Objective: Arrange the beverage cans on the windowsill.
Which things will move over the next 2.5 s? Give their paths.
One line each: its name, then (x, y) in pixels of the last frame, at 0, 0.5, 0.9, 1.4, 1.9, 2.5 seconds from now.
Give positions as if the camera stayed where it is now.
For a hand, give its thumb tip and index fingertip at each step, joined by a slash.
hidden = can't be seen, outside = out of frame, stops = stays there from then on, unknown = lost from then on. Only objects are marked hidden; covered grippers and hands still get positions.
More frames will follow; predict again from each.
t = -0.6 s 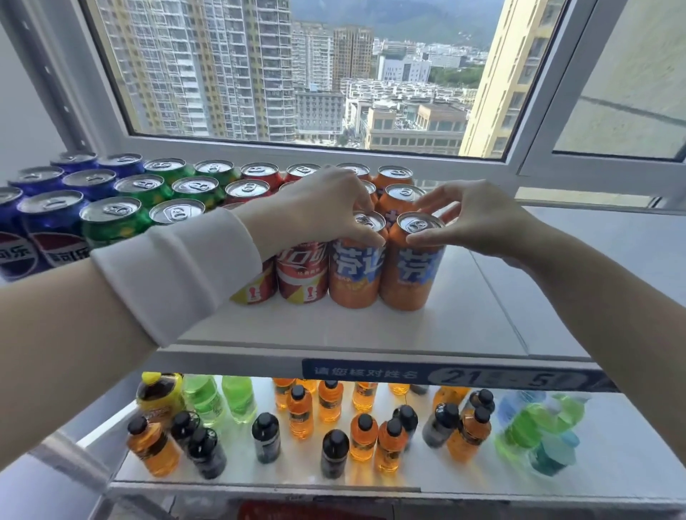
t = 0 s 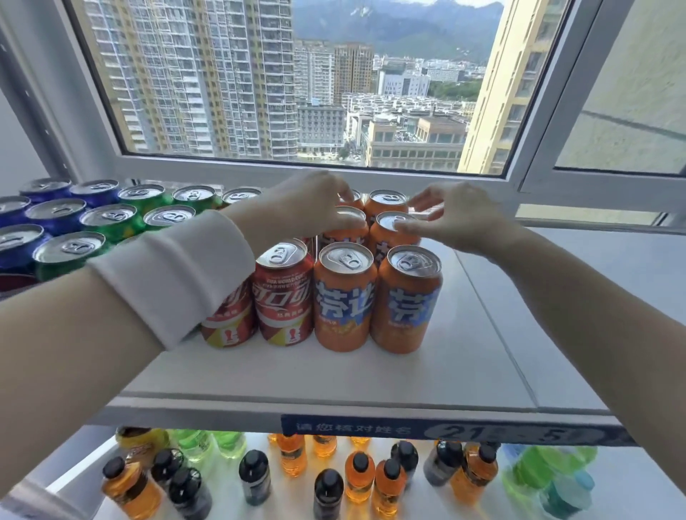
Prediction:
left hand: (369, 222)/(354, 194) (366, 231)/(345, 210) (366, 238)/(338, 221) (366, 213)/(349, 208) (357, 211)/(357, 191) (357, 214)/(360, 194)
right hand: (389, 222)/(405, 203) (375, 235)/(392, 210) (379, 243)/(392, 212) (385, 224)/(398, 212) (372, 210)/(384, 185) (377, 217)/(378, 189)

